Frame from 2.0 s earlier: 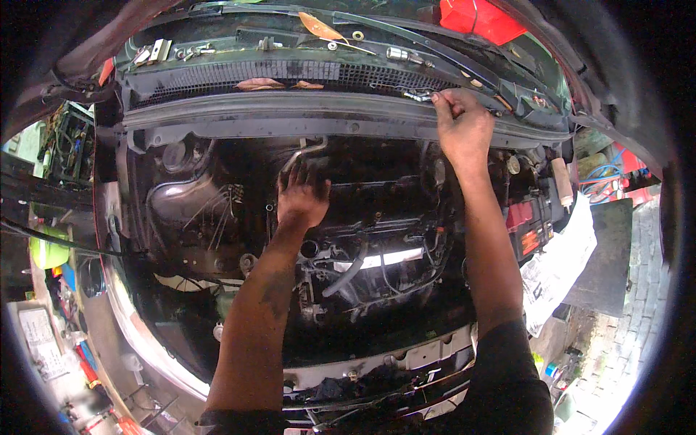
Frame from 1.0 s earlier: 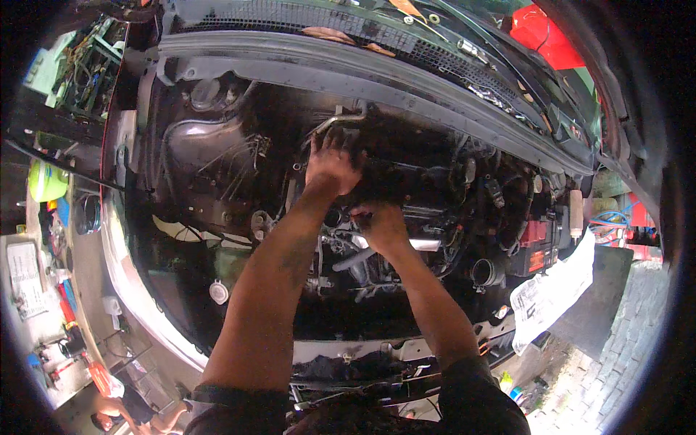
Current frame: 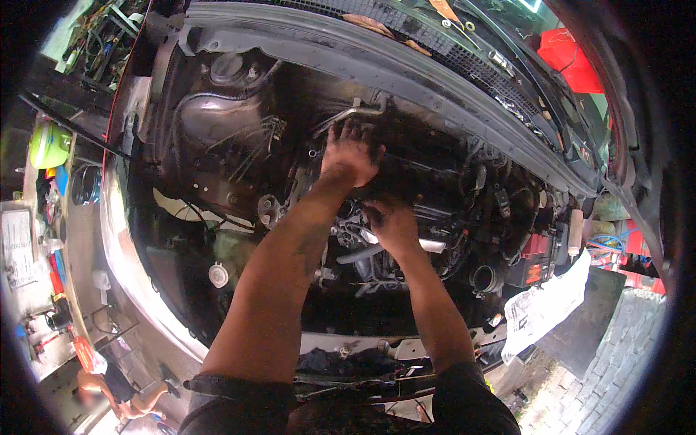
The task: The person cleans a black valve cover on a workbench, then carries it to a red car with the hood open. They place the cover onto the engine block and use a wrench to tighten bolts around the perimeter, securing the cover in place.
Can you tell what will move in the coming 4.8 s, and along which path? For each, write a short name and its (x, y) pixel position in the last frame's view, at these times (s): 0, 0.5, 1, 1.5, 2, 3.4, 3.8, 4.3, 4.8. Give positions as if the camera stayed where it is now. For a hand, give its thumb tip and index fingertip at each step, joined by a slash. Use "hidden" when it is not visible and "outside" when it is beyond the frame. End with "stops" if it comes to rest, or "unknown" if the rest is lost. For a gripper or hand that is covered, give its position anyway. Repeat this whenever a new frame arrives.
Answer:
left hand: (381, 149)/(368, 125) (380, 152)/(369, 127) (369, 149)/(359, 126) (368, 150)/(357, 129) (360, 157)/(354, 139) (359, 157)/(347, 134) stops
right hand: (363, 211)/(362, 202) (360, 216)/(361, 208) (352, 214)/(352, 210) (349, 209)/(349, 204) (360, 219)/(352, 207) (350, 214)/(359, 209) (345, 212)/(356, 206) (358, 203)/(365, 197) (518, 118)/(524, 122)

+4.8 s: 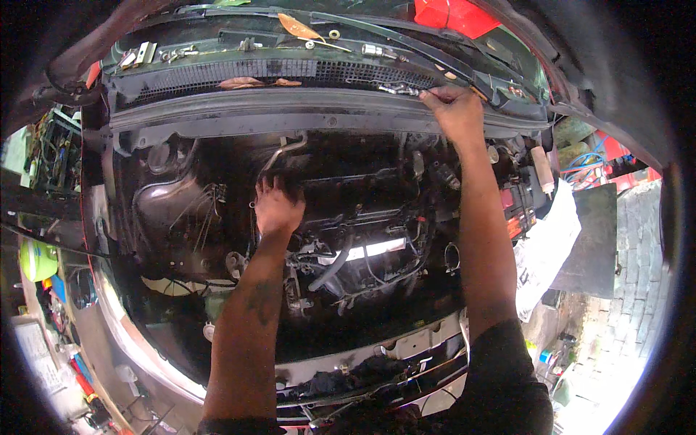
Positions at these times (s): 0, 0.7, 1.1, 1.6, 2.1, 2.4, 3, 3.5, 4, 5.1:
small silver bolt: (424, 94) (356, 239) hidden hidden hidden hidden hidden hidden hidden hidden
right hand: (421, 93)/(431, 93) (359, 242)/(357, 233) (345, 229)/(348, 219) (345, 237)/(347, 227) (346, 229)/(354, 218) (344, 232)/(348, 224) (342, 231)/(352, 217) (342, 234)/(354, 211) (416, 197)/(418, 187) (354, 234)/(356, 222)

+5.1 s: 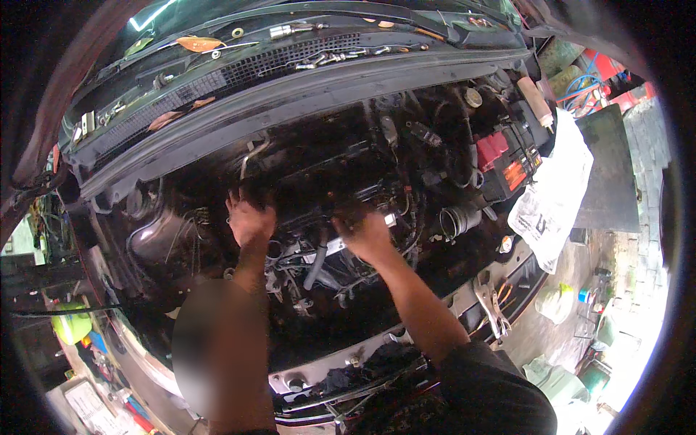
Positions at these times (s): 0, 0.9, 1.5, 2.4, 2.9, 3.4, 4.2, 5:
small silver bolt: hidden hidden hidden hidden (336, 53) (349, 50) (394, 198) (397, 201)
right hand: (340, 222)/(339, 209) (323, 224)/(325, 209) (342, 199)/(345, 193) (336, 57)/(344, 53) (338, 59)/(349, 52) (356, 42)/(360, 36) (394, 197)/(397, 187) (399, 200)/(399, 195)

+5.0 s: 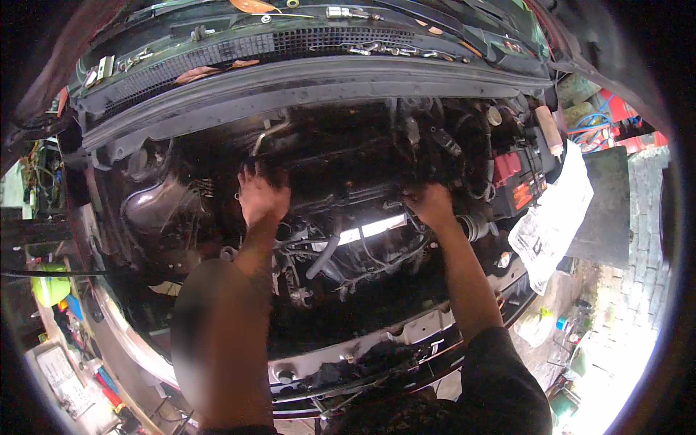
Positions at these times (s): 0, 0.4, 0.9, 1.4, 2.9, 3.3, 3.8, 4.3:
small silver bolt: hidden hidden hidden hidden hidden (386, 35) (329, 131) (284, 222)
left hand: (281, 173)/(256, 159) (283, 169)/(256, 156) (285, 168)/(258, 154) (289, 167)/(264, 156) (142, 306)/(114, 308) stops
right hand: (407, 198)/(408, 194) (409, 194)/(411, 190) (399, 190)/(412, 181) (392, 190)/(419, 183) (374, 44)/(385, 34) (388, 38)/(385, 30) (300, 145)/(298, 133) (284, 225)/(284, 215)

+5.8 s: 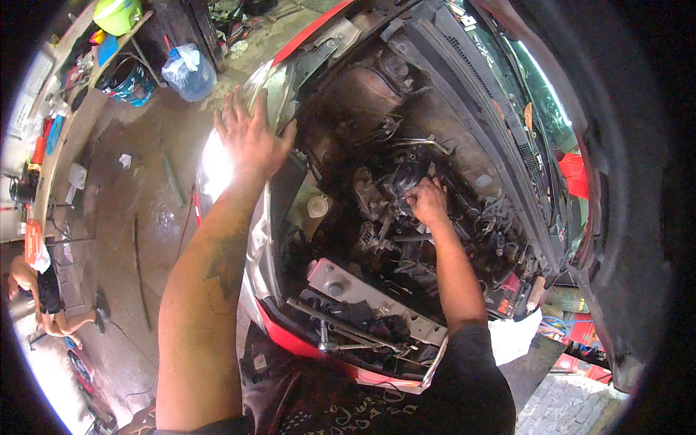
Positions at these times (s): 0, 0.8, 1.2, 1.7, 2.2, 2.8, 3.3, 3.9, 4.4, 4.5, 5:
right hand: (409, 201)/(409, 195) (406, 200)/(409, 197) (407, 198)/(410, 194) (392, 198)/(404, 193) (398, 200)/(401, 195) (394, 200)/(403, 195) (397, 198)/(405, 196) (416, 185)/(422, 188) (527, 180)/(532, 188) (526, 180)/(531, 187) (449, 162)/(452, 157)

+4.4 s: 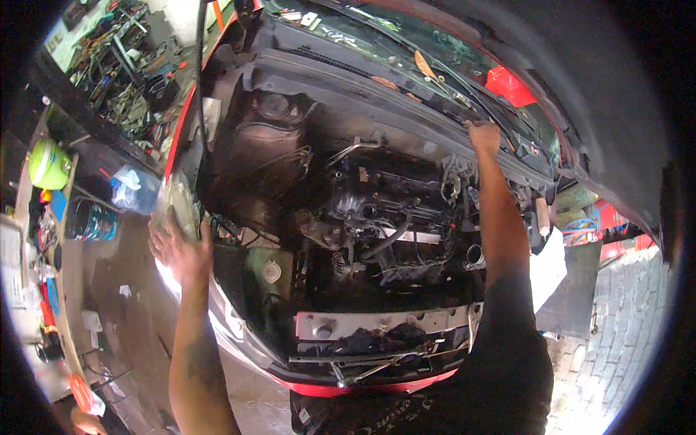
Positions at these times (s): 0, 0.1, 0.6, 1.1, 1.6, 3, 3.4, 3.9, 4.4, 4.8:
small silver bolt: hidden hidden (371, 156) (353, 171) stops
right hand: (465, 123)/(476, 127) (465, 123)/(475, 126) (376, 158)/(376, 151) (352, 173)/(353, 166) stops

